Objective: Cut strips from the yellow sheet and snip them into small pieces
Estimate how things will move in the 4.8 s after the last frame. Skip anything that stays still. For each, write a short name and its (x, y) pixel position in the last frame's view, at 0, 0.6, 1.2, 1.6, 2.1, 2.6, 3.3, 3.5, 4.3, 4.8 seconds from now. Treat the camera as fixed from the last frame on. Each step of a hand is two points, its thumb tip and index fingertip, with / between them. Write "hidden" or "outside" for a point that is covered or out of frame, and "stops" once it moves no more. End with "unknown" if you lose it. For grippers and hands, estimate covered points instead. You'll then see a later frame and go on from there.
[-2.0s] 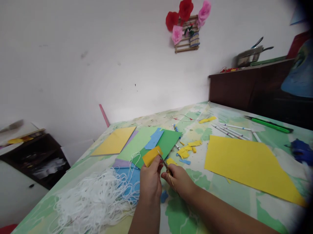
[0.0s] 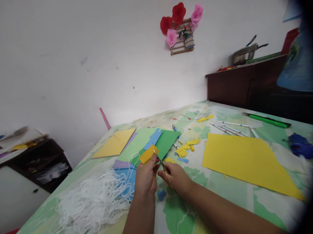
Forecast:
left hand: (156, 153)/(154, 152) (155, 153)/(153, 154) (153, 152)/(151, 153) (156, 152)/(153, 156) (154, 152)/(152, 154) (153, 153)/(151, 154) (155, 154)/(153, 156) (155, 153)/(154, 157) (154, 153)/(153, 157) (153, 153)/(151, 159)

